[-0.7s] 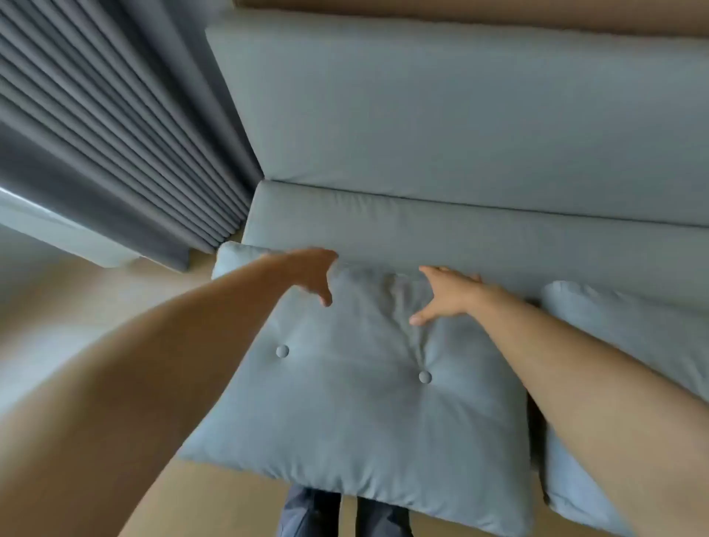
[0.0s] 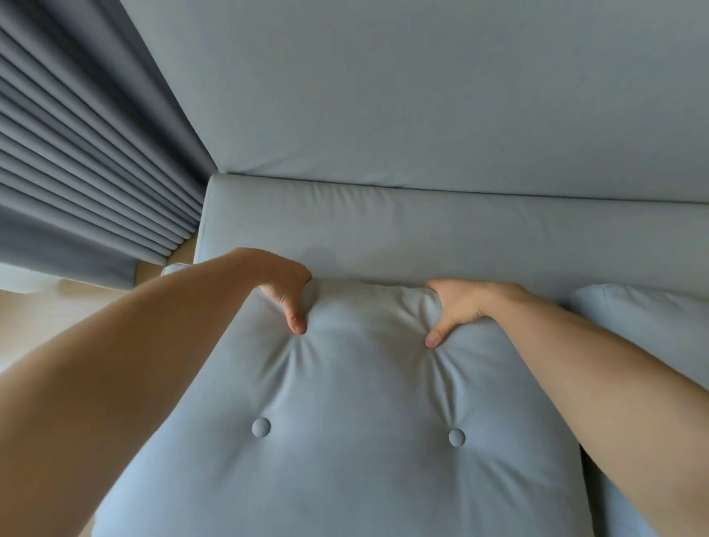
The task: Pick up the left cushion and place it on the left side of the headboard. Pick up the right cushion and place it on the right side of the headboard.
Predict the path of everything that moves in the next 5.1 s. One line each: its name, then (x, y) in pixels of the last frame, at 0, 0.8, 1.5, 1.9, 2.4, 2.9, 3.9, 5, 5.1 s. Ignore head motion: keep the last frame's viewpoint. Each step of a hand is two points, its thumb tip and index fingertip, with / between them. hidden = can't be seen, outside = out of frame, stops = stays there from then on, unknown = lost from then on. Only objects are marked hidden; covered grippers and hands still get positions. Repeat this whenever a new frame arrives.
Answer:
gray-blue buttoned cushion: (354, 432) (387, 161) (382, 161) (372, 157) stops
gray-blue buttoned cushion: (659, 365) (659, 365) (659, 365) (659, 365) (659, 365) (659, 365) outside outside outside
left hand: (301, 340)/(303, 311) (292, 62)/outside (320, 116)/outside (440, 108)/outside outside outside outside outside outside
right hand: (427, 352)/(421, 307) (539, 94)/outside (477, 126)/outside (604, 136)/outside outside outside outside outside outside

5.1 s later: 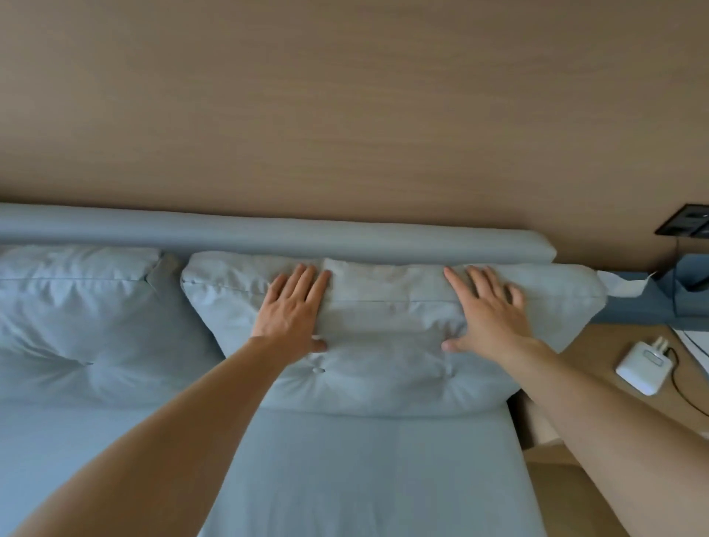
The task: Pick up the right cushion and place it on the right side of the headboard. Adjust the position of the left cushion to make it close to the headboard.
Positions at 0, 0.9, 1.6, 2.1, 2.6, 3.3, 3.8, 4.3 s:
gray-blue buttoned cushion: (67, 330) (67, 330) (67, 330) (67, 330) (67, 330) outside outside outside
gray-blue buttoned cushion: (388, 337) (382, 335) (369, 333) (276, 327) stops
left hand: (330, 348)/(323, 267) (376, 332)/(379, 257) (356, 317)/(364, 262) (199, 237)/(180, 216) outside outside outside outside
right hand: (436, 340)/(451, 262) (595, 289)/(568, 311) (567, 281)/(537, 296) (392, 227)/(419, 202) outside outside outside outside/(64, 227)

